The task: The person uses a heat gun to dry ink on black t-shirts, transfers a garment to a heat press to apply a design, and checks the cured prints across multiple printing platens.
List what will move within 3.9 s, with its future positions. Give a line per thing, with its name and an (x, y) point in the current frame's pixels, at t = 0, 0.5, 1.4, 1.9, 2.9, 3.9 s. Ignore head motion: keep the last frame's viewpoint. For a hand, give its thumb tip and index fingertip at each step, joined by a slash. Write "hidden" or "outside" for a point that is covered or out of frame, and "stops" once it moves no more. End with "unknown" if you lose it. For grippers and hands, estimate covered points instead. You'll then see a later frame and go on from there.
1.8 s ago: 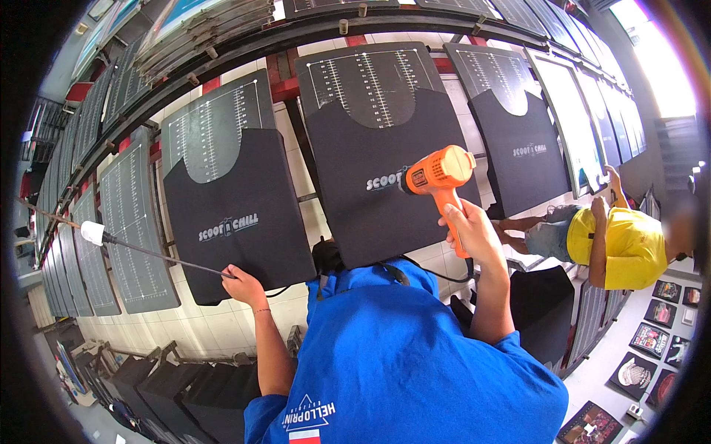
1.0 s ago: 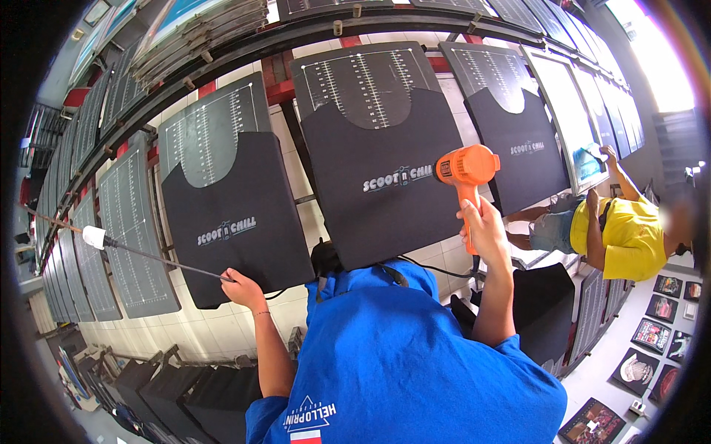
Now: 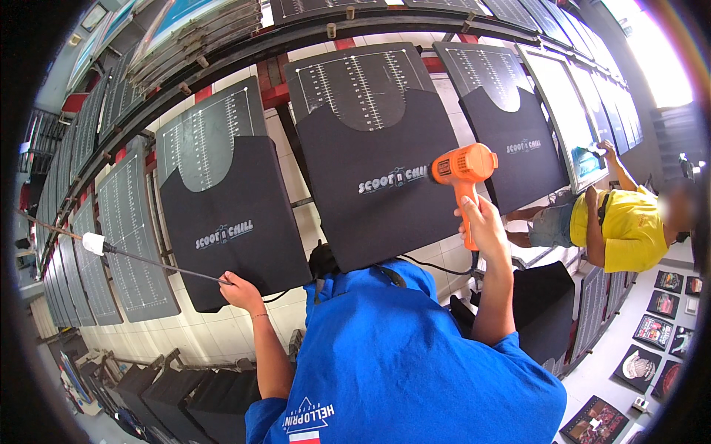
orange heat gun: (463, 172) (463, 171) (391, 191) (221, 240) (135, 235) (135, 235)
black power cord with white plug: (164, 265) (143, 274) (133, 297) (153, 314) stops
black printed t-shirt: (380, 183) (380, 183) (380, 183) (380, 183) (380, 183) (388, 200)
left hand: (226, 273)/(227, 274) (202, 298)/(216, 299) (190, 306)/(194, 303) (234, 300)/(249, 295) (185, 310)/(190, 305) (332, 269)/(348, 271)
right hand: (466, 196)/(460, 204) (463, 196)/(458, 201) (396, 220)/(393, 225) (234, 279)/(233, 270) (185, 234)/(189, 224) (482, 212)/(458, 217)

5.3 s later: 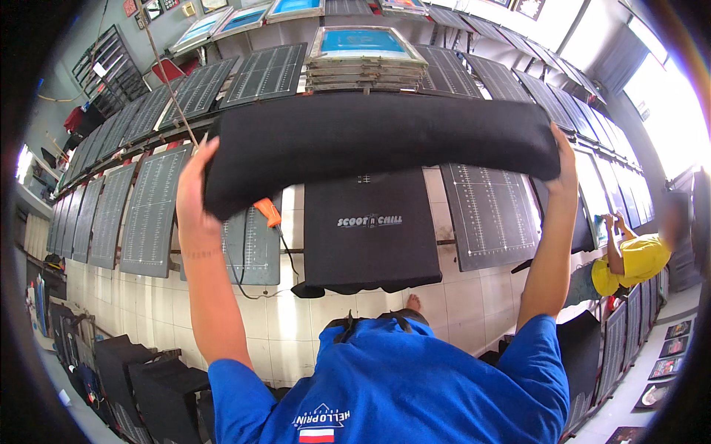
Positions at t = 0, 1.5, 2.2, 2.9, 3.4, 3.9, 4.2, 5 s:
black printed t-shirt: (378, 135) (358, 227) (97, 295) (55, 292) (46, 274) (43, 254) (46, 237) (49, 238)
black printed t-shirt: (370, 233) hidden hidden hidden hidden hidden (45, 256) hidden
left hand: (212, 142)/(229, 128) (276, 257)/(286, 253) (77, 329)/(78, 322) (53, 339)/(53, 339) unknown
right hand: (554, 125)/(536, 121) (472, 239)/(470, 236) (145, 132)/(164, 117) (51, 232)/(54, 227) (42, 228)/(43, 224) (37, 219)/(39, 216) (38, 208)/(39, 210) (52, 222)/(54, 222)

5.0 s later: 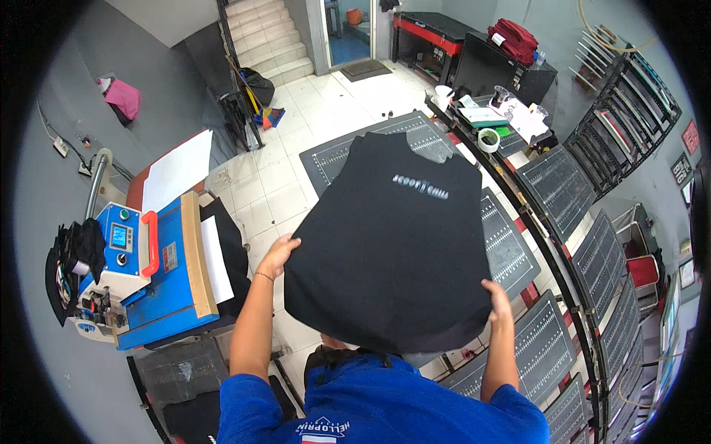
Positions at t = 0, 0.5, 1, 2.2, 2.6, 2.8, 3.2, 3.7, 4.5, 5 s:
black printed t-shirt: (394, 244) (349, 172) stops
black printed t-shirt: (230, 250) (230, 250) (230, 250) (230, 250) (230, 250) (230, 250) (230, 250) (230, 250) (222, 297) (199, 415)
white paper sheet: (216, 261) (216, 261) hidden (177, 282) (181, 282) (198, 277) (403, 247) (462, 289) hidden hidden
blue and cream heat press head with red handle: (150, 266) (150, 266) (150, 289) (134, 194) (134, 186) stops
left hand: (300, 241)/(305, 237) (311, 312)/(316, 306) (263, 343)/(269, 337) (238, 307)/(247, 300) (250, 298)/(264, 293) (260, 292)/(275, 288) (258, 342)/(265, 343) (229, 329)/(240, 316) (217, 389)/(213, 378) unknown
right hand: (485, 282)/(481, 279) (298, 249)/(294, 233) (154, 273)/(148, 262) (158, 169)/(154, 154) (197, 203)/(208, 184) (245, 247)/(257, 249) (479, 286)/(477, 285) (517, 304)/(524, 308) (226, 179)/(219, 189) (74, 318)/(78, 321)

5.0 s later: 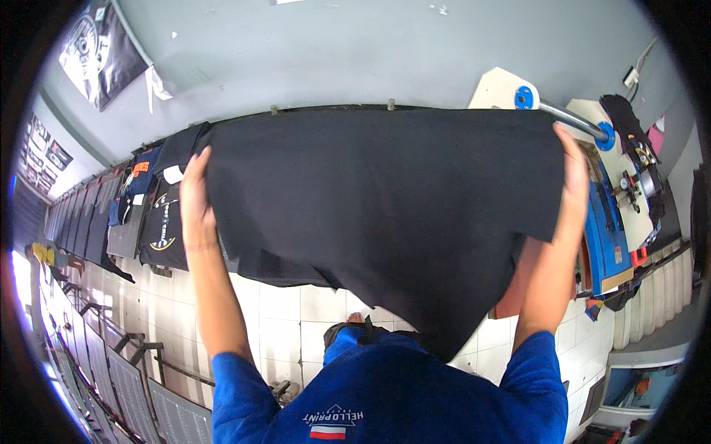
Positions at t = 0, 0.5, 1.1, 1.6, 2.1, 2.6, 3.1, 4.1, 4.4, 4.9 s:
black printed t-shirt: (527, 437) (527, 437) (527, 437) (527, 437) (527, 437) (463, 437) (459, 434) outside outside outside
black printed t-shirt: (383, 200) (327, 146) (320, 234) (328, 227) (329, 207) stops
left hand: (207, 152)/(214, 144) (133, 158)/(143, 147) (242, 302)/(247, 300) (244, 308)/(248, 308) (324, 305)/(325, 308) (458, 344)/(455, 342) (473, 354)/(469, 351) (514, 383)/(511, 380) (486, 398)/(477, 395) (487, 421)/(486, 415)
right hand: (564, 130)/(553, 125) (545, 134)/(529, 124) (426, 310)/(425, 309) (417, 318)/(417, 318) (466, 354)/(466, 351) outside outside outside unknown

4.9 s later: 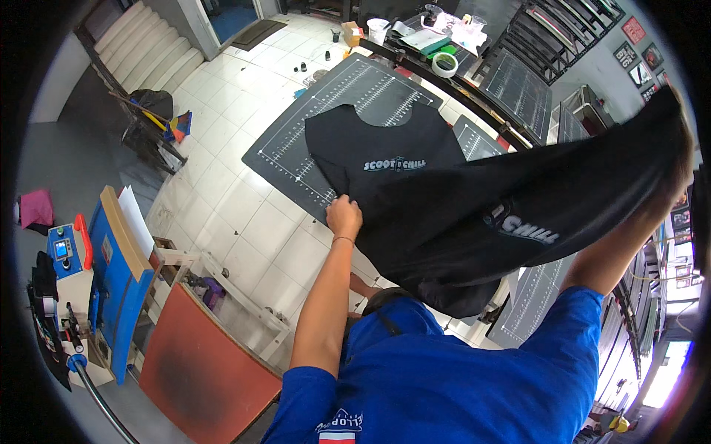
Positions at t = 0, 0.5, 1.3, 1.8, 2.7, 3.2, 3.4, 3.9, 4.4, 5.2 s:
black printed t-shirt: (511, 216) (463, 228) (415, 233) stops
black printed t-shirt: (378, 161) (284, 236) (184, 379) outside outside (222, 399) (221, 384) (234, 353) (240, 357) (245, 363)
left hand: (347, 198)/(342, 203) (162, 257)/(167, 244) (150, 418)/(131, 386) outside outside (312, 420)/(308, 411) (313, 410)/(313, 398) (337, 357)/(348, 352) (339, 365)/(340, 369) (216, 432)/(218, 434)
right hand: (677, 117)/(661, 87) (588, 122)/(588, 126) (362, 181)/(351, 187) (235, 208)/(222, 198) (76, 330)/(81, 330) (194, 311)/(199, 308) (179, 280)/(185, 283) (205, 255)/(209, 254) (211, 273)/(212, 260) (160, 379)/(159, 378)

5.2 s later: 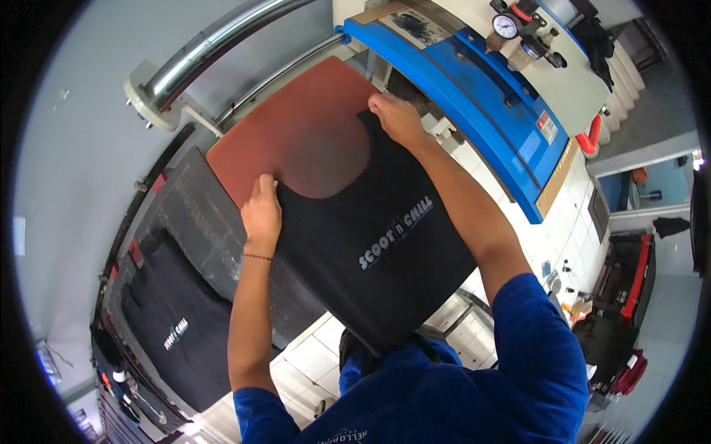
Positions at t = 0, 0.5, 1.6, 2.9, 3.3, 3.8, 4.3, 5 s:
black printed t-shirt: (372, 244) (379, 229) stops
white paper sheet: hidden hidden outside (452, 395) (389, 271) (374, 265) (372, 230) (369, 221)
blue and cream heat press head with red handle: (500, 83) (500, 83) (500, 83) (500, 83) (500, 83) (500, 83) (500, 83) (457, 84)
left hand: (274, 182)/(269, 183) (287, 275)/(267, 259) (435, 411)/(435, 408) (412, 377)/(425, 369) (363, 314)/(368, 285) (349, 295)/(353, 296) (335, 262)/(332, 269) (326, 244)/(326, 257)
right hand: (374, 107)/(376, 106) (465, 224)/(480, 207) outside (502, 385)/(516, 364) (487, 293)/(493, 277) (423, 314)/(426, 308) (431, 278)/(427, 282) (511, 129)/(527, 124)

